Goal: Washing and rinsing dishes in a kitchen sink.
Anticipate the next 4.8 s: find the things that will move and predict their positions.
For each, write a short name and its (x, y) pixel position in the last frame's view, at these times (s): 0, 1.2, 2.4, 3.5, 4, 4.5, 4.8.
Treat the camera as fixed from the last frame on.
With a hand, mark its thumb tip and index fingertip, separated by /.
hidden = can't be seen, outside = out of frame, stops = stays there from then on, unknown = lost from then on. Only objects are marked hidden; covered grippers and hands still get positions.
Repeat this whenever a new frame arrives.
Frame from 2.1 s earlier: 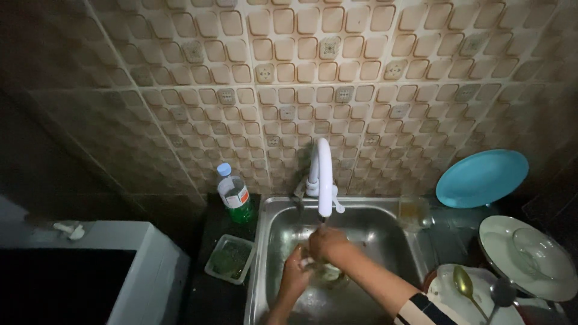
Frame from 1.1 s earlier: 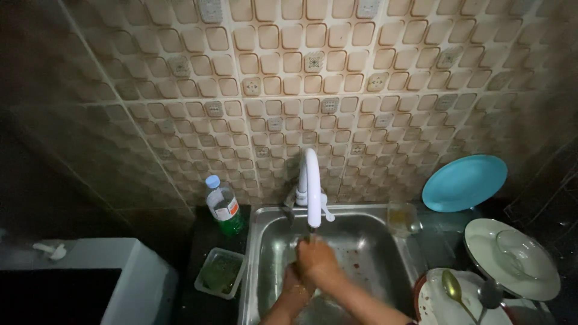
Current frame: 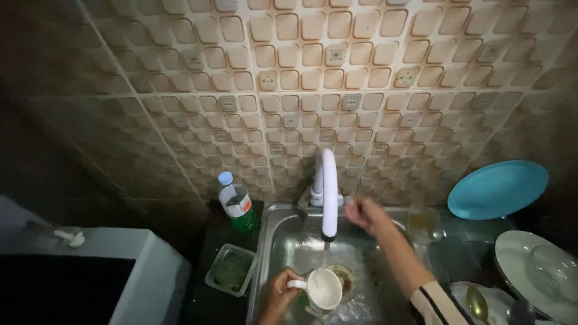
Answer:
white mug with fruit print: (323, 289) (481, 279) outside outside stops
left hand: (297, 290)/(299, 282) (413, 264)/(417, 268) outside (386, 300)/(384, 294) (302, 309)/(296, 289) (298, 306)/(294, 288) (311, 299)/(307, 285)
right hand: (354, 200)/(347, 203) (478, 320)/(481, 270) outside (425, 278)/(431, 277) (370, 290)/(371, 289) (362, 287)/(362, 286) (365, 279)/(364, 280)

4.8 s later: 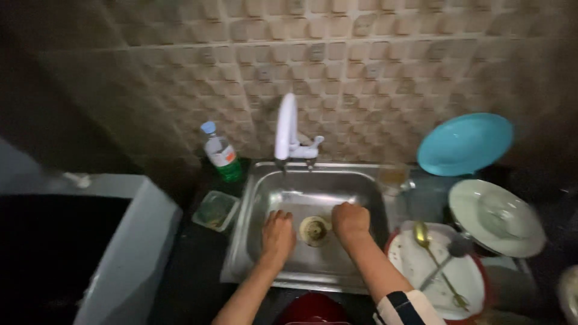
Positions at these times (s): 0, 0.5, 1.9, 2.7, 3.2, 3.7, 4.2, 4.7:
clear glass bowl: (506, 217) (506, 208) (308, 221) (301, 221) (300, 218) (298, 215) (296, 212) (306, 202)
yellow-green sponge: (214, 211) (214, 211) (214, 211) (214, 211) (220, 209) (227, 196) (302, 208) (304, 215)
white faucet handle: (316, 144) (316, 144) (322, 165) (323, 135) (314, 134) stops
left hand: (291, 230)/(289, 218) (360, 225)/(360, 215) (294, 214)/(296, 213) (304, 263)/(310, 248) unknown
right hand: (341, 214)/(342, 217) (479, 226)/(482, 217) (321, 183)/(321, 167) (325, 143)/(327, 136) (224, 215)/(216, 214) (230, 193)/(227, 184) (311, 206)/(306, 201) (308, 210)/(303, 206)

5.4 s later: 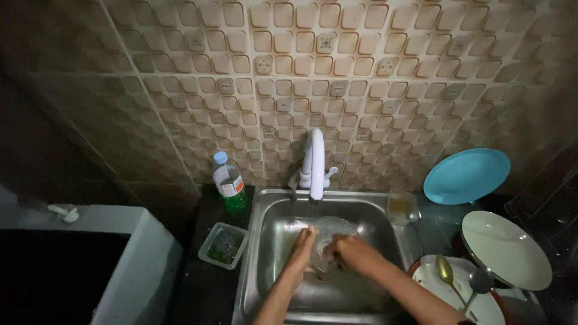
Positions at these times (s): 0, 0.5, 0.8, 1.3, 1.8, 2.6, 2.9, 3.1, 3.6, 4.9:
clear glass bowl: (332, 244) (331, 251) (328, 248) (328, 240) (324, 237) (324, 245) (323, 240) (336, 237) (331, 238) (305, 237)
yellow-green sponge: (331, 255) (332, 240) (332, 231) (323, 235) (329, 246) (327, 226) (322, 245) (321, 233) (336, 242) (319, 254)
left hand: (313, 228)/(316, 230) (312, 230)/(312, 229) (309, 228)/(313, 227) (308, 224)/(307, 226) (306, 223)/(310, 222) (307, 226)/(310, 225) (306, 223)/(311, 223) (311, 219)/(315, 224) (314, 222)/(316, 226) (283, 232)/(280, 222)
right hand: (337, 251)/(328, 246) (336, 243)/(328, 227) (335, 236)/(334, 229) (330, 232)/(329, 226) (331, 241)/(326, 234) (331, 238)/(326, 233) (328, 241)/(322, 235) (329, 232)/(321, 222) (336, 239)/(330, 231) (332, 250)/(324, 254)

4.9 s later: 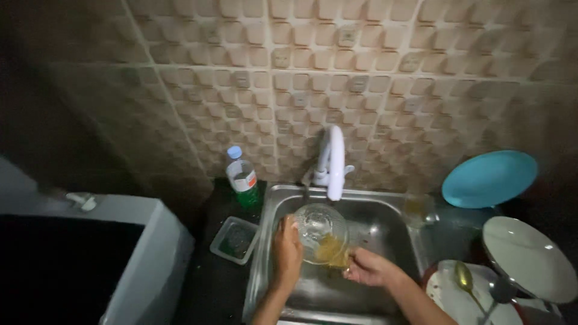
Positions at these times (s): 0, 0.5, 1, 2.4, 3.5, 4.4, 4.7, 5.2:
clear glass bowl: (319, 234) (311, 247) (306, 256) (329, 253) (332, 257) (313, 247) (337, 254) (317, 252)
yellow-green sponge: (332, 251) (245, 232) (235, 248) stops
white faucet handle: (348, 171) (348, 171) (344, 179) (346, 197) stops
right hand: (344, 248)/(336, 252) (260, 231)/(254, 225) (342, 176)/(342, 175) (317, 225)/(324, 224) (324, 234)/(333, 233) (334, 235)/(329, 242) (354, 239)/(349, 242) (301, 222)/(307, 225)

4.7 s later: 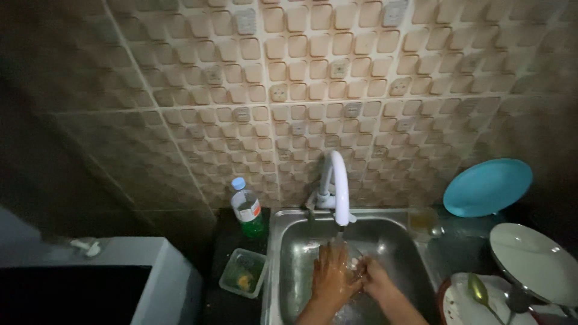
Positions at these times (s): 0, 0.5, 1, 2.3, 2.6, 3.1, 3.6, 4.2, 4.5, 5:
clear glass bowl: (348, 274) (328, 274) (337, 274) (317, 302) (317, 292) (407, 275) outside outside outside outside
left hand: (360, 284)/(341, 243) (312, 276)/(310, 264) (333, 274)/(331, 259) (305, 316)/(307, 298) (302, 278)/(300, 269) (392, 265)/(389, 269) outside outside outside outside
right hand: (363, 256)/(358, 260) (309, 244)/(316, 247) (319, 263)/(327, 260) (345, 233)/(346, 219) (359, 293)/(353, 277) outside/(430, 323) outside outside outside outside

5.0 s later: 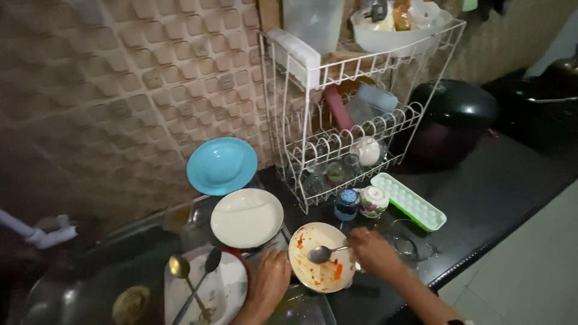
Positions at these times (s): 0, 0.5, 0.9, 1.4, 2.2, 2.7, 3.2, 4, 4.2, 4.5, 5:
silver spoon: (331, 251) (306, 239) (185, 270) (154, 294) (115, 274) (71, 287) hidden hidden hidden hidden hidden
gold spoon: (189, 284) (189, 284) (189, 284) (208, 274) (99, 279) (55, 289) (58, 298) (62, 314) (60, 314) (57, 312) hidden
dark steel spoon: (202, 278) (202, 278) (207, 272) (212, 266) (112, 280) (66, 286) hidden hidden hidden hidden hidden
white faucet handle: (63, 224) (63, 224) (63, 224) (63, 224) (63, 224) (75, 220) (80, 245) stops
left hand: (286, 261)/(284, 257) (281, 281)/(279, 278) (209, 268)/(222, 270) (178, 292)/(187, 291) (134, 284)/(146, 279) (92, 299)/(100, 293) (110, 306)/(118, 303) (100, 310)/(110, 302) (103, 309)/(113, 302) (95, 313)/(103, 303) outside/(80, 307)
right hand: (355, 249)/(352, 241) (325, 243)/(325, 240) (212, 278)/(208, 273) (237, 278)/(244, 285) (144, 280)/(146, 283) (107, 242)/(111, 232) (92, 300)/(98, 288) (50, 287)/(75, 287) (45, 288)/(74, 286) (81, 279)/(93, 273) (48, 281)/(76, 273)

